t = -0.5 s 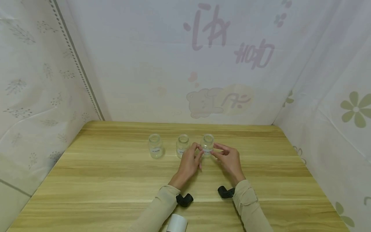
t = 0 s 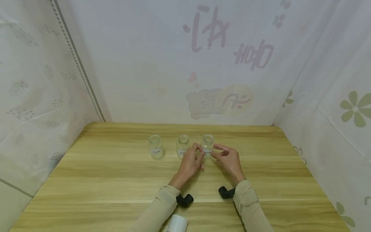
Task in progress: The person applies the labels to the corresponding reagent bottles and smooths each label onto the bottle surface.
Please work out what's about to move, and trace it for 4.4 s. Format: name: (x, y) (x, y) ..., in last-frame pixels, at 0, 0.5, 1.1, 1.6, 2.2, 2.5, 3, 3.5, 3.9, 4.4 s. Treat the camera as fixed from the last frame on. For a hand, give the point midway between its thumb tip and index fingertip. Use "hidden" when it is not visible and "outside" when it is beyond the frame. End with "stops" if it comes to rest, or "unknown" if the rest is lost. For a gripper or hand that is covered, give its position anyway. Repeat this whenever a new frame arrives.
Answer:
left hand: (199, 153) (199, 152) (201, 154) (200, 154) (199, 154) (199, 154) (199, 154) (201, 154) (200, 157) (192, 166)
right hand: (208, 150) (208, 149) (207, 150) (208, 150) (209, 150) (210, 150) (210, 149) (209, 149) (209, 150) (207, 159)

